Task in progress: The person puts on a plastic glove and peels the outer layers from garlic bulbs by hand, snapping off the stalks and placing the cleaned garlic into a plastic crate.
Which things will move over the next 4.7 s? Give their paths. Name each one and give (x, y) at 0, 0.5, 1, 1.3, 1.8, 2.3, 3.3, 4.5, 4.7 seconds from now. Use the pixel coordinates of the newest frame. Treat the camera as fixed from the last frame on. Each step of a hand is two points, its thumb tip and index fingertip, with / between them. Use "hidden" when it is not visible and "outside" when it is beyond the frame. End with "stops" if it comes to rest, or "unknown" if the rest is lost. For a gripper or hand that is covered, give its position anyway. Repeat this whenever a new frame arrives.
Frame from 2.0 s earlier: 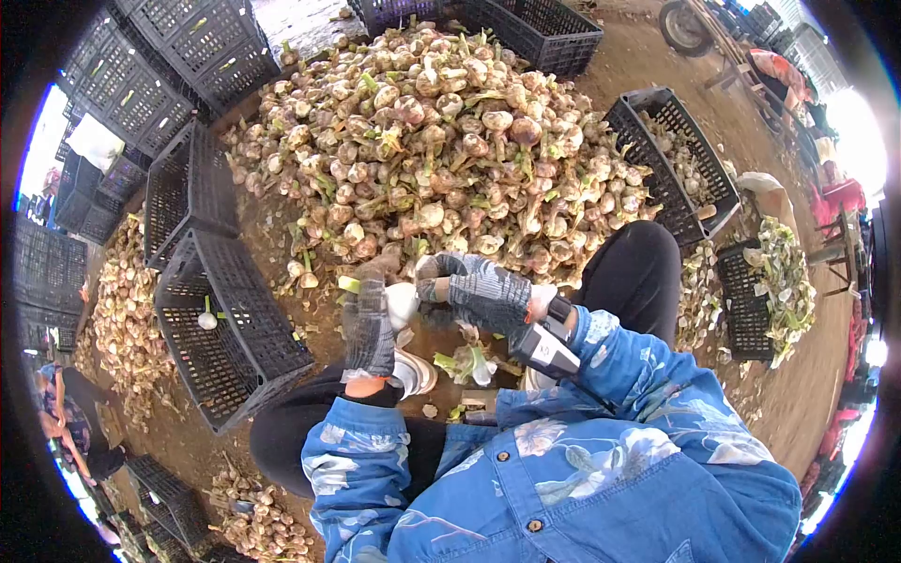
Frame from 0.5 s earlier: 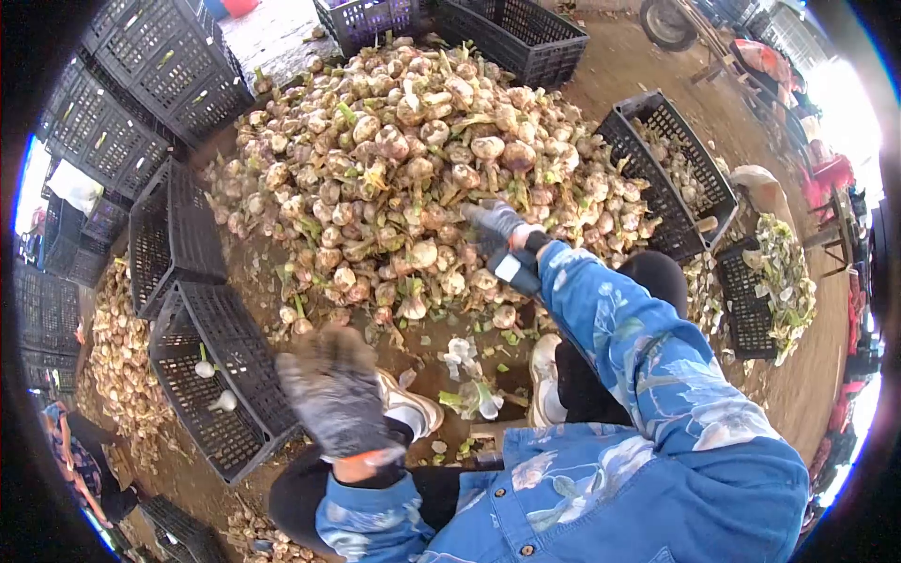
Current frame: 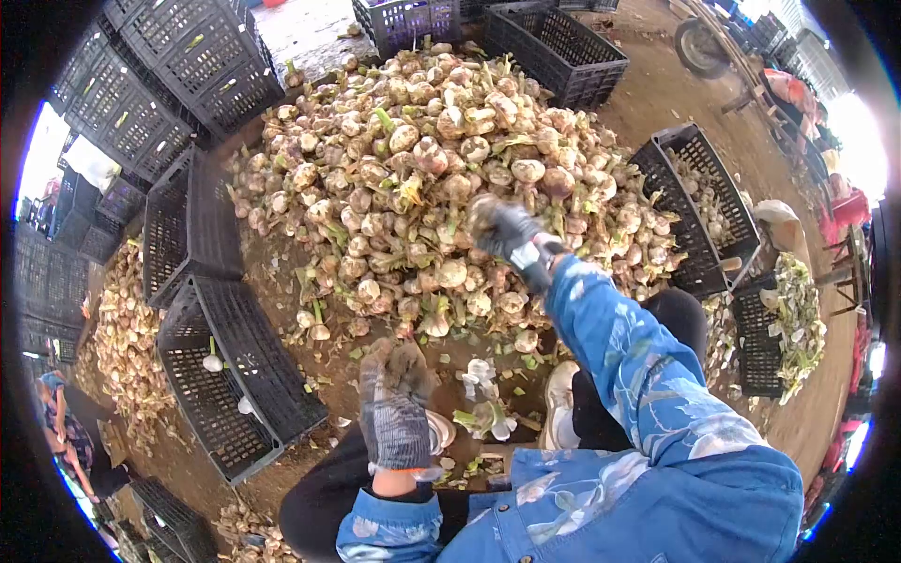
garlic bulb with long pale green stalk: (483, 214) (432, 368) (434, 384) (434, 393) (437, 389) (443, 385) (410, 396) (438, 400) (445, 397)
left hand: (363, 363)/(386, 343) (398, 362)/(394, 341) (434, 388)/(421, 363) (439, 393)/(427, 367) (451, 391)/(427, 363) (437, 378)/(440, 365) (383, 382)/(409, 371) (411, 382)/(411, 369) (418, 383)/(422, 372)
right hand: (487, 202)/(485, 208) (466, 388)/(464, 364) (462, 392)/(461, 389) (466, 396)/(467, 389) (472, 369)/(477, 366) (470, 369)/(464, 373) (512, 343)/(497, 332) (466, 399)/(471, 388) (473, 381)/(482, 370)

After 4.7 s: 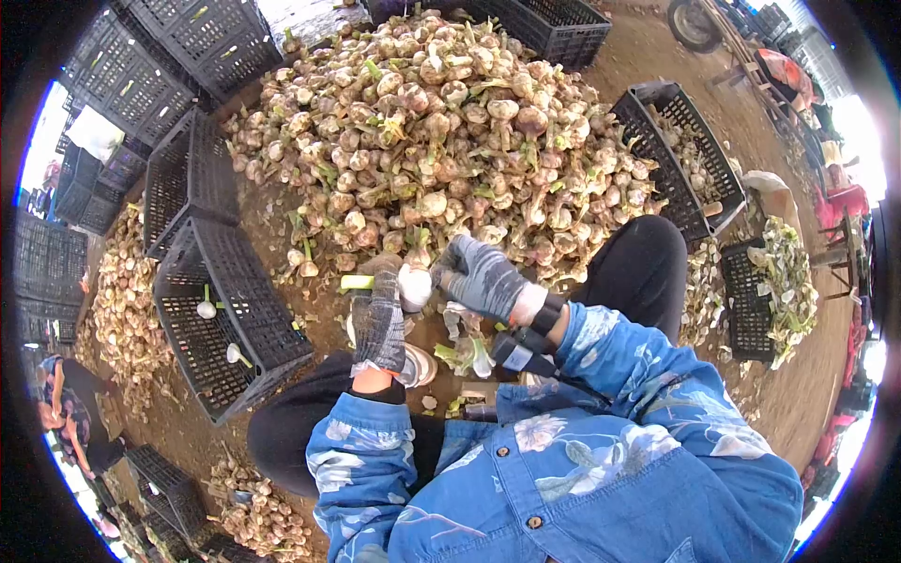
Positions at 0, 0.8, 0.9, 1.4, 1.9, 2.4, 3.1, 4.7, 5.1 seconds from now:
garlic bulb with long pale green stalk: (412, 287) (409, 299) (409, 299) (411, 297) (383, 285) (396, 307) (382, 317) (372, 321) (366, 320)
left hand: (386, 268)/(392, 265) (381, 262)/(398, 280) (386, 265)/(397, 274) (400, 275)/(397, 267) (342, 266)/(363, 265) (365, 273)/(382, 270) (346, 279)/(356, 271) (318, 325)/(354, 274) (324, 266)/(343, 297)
right hand: (440, 273)/(449, 266) (437, 289)/(423, 296) (434, 298)/(430, 299) (431, 300)/(434, 296) (448, 262)/(449, 261) (407, 288)/(411, 279) (422, 332)/(415, 316) (419, 324)/(408, 293) (453, 401)/(438, 401)

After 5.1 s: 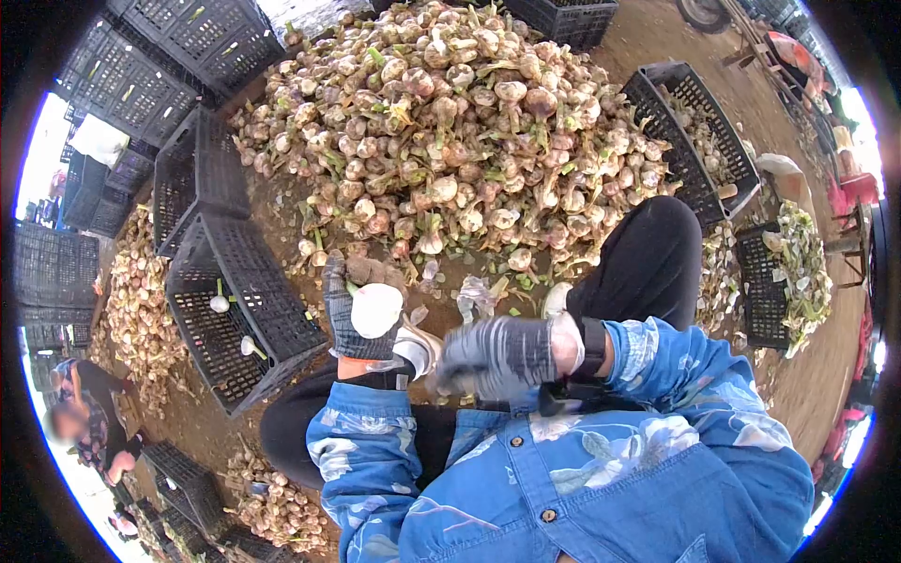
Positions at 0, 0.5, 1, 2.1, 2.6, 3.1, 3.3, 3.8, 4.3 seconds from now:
garlic bulb with long pale green stalk: (374, 310) (180, 321) hidden (243, 329) stops
small garlic bulb with green stalk: hidden hidden hidden (402, 258) (410, 266) (424, 255) (410, 254) (423, 255) (392, 257)
left hand: (331, 256)/(351, 286) (195, 318)/(179, 338) (393, 223)/(410, 216) (392, 260)/(379, 241) (397, 258)/(393, 239) (394, 247)/(418, 242) (415, 247)/(416, 240) (410, 248)/(419, 236) (367, 238)/(392, 239)
right hand: (463, 391)/(449, 390) (511, 221)/(513, 216) (503, 170)/(508, 150) (415, 259)/(421, 270) (434, 273)/(427, 260) (449, 246)/(448, 242) (447, 242)/(448, 237) (444, 238)/(430, 235) (451, 229)/(437, 231)

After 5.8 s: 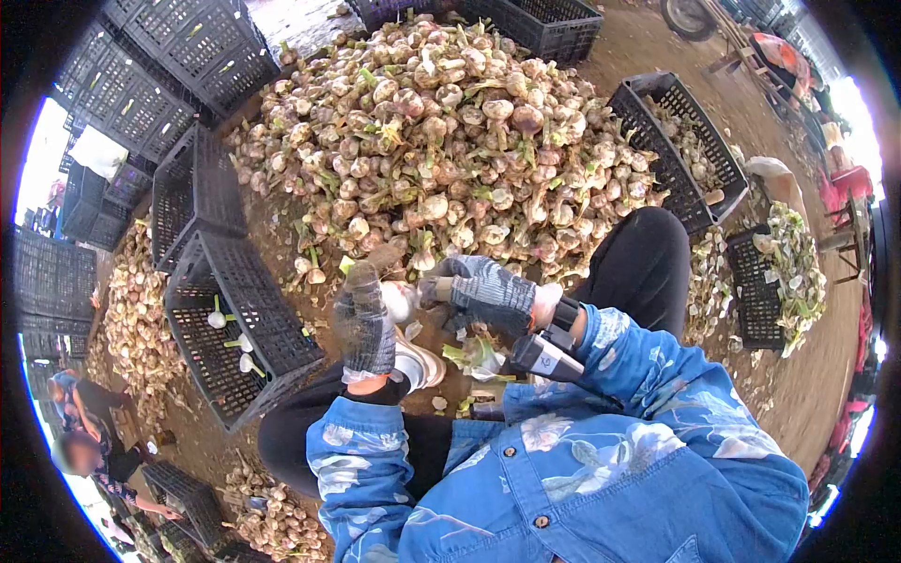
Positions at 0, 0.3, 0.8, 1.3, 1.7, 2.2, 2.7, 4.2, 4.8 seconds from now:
small garlic bulb with green stalk: (396, 300) (409, 304) (383, 282) (383, 291) (378, 292) (151, 144) (186, 137) hidden hidden
large pale garlic bulb with stalk: (497, 108) (497, 108) (497, 108) (497, 108) (497, 108) (497, 108) (490, 101) (406, 275) (410, 272)
left hand: (364, 271)/(390, 269) (386, 271)/(403, 264) (341, 266)/(364, 253) (347, 260)/(381, 260) (342, 271)/(367, 263) (178, 230)/(193, 212) (389, 251)/(412, 245) (390, 258)/(391, 241) (393, 262)/(400, 250)
right hand: (425, 282)/(427, 294) (430, 294)/(432, 299) (449, 251)/(444, 251) (414, 329)/(410, 319) (433, 324)/(422, 287) (462, 286)/(457, 268) (481, 125)/(503, 96) (431, 258)/(426, 272) (440, 266)/(437, 269)

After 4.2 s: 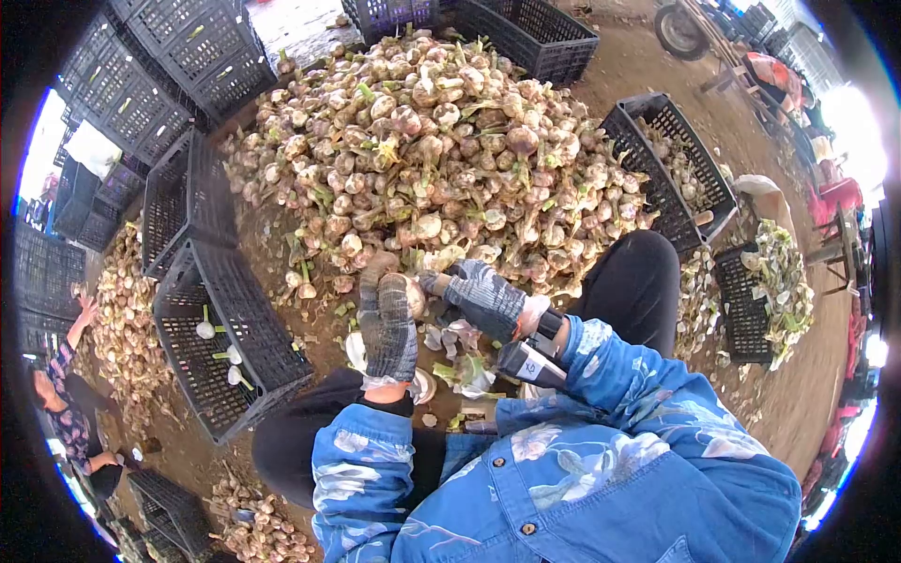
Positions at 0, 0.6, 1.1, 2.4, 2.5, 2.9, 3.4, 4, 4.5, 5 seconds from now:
large pale garlic bulb with stalk: (405, 297) (410, 295) (406, 290) (425, 293) (417, 305) (362, 292) (398, 316) (409, 317) (375, 296) (373, 315)
left hand: (390, 280)/(390, 262) (392, 283)/(398, 271) (411, 281)/(404, 267) (413, 282)/(425, 279) (391, 277)/(420, 273) (330, 276)/(357, 271) (371, 281)/(393, 269) (386, 285)/(402, 279) (351, 279)/(362, 273) (332, 293)/(356, 291)
right hand: (430, 281)/(423, 294) (440, 289)/(435, 291) (442, 286)/(447, 288) (447, 279)/(443, 270) (439, 299)/(430, 287) (466, 268)/(456, 250) (413, 306)/(414, 324) (435, 324)/(436, 322) (466, 259)/(464, 255) (410, 324)/(408, 319)

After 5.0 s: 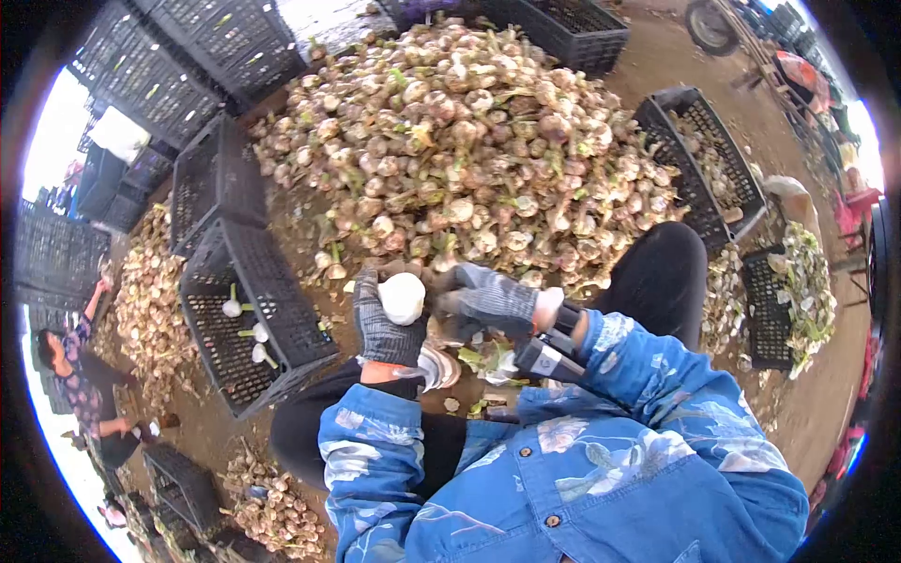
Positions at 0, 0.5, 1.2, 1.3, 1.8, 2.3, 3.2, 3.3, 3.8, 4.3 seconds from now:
large pale garlic bulb with stalk: (401, 297) (237, 344) (250, 337) stops
large purplish garlic bulb with stalk: (555, 127) (555, 127) (540, 120) (514, 142) (454, 264) (443, 271) (450, 264) (450, 265) (450, 277) (445, 267)
left hand: (362, 270)/(386, 268) (288, 287)/(312, 261) (406, 238)/(413, 230) (439, 235)/(423, 222) (435, 255)/(423, 235) (427, 260)/(424, 243) (482, 276)/(437, 242) (481, 277)/(428, 241) (422, 270)/(458, 260) (456, 270)/(435, 249)
right hand: (439, 303)/(437, 298) (516, 219)/(525, 214) (550, 154)/(561, 162) (541, 170)/(551, 177) (486, 234)/(488, 250) (479, 263)/(471, 270) (484, 255)/(479, 252) (492, 252)/(487, 250) (501, 237)/(488, 235) (487, 257)/(481, 256)

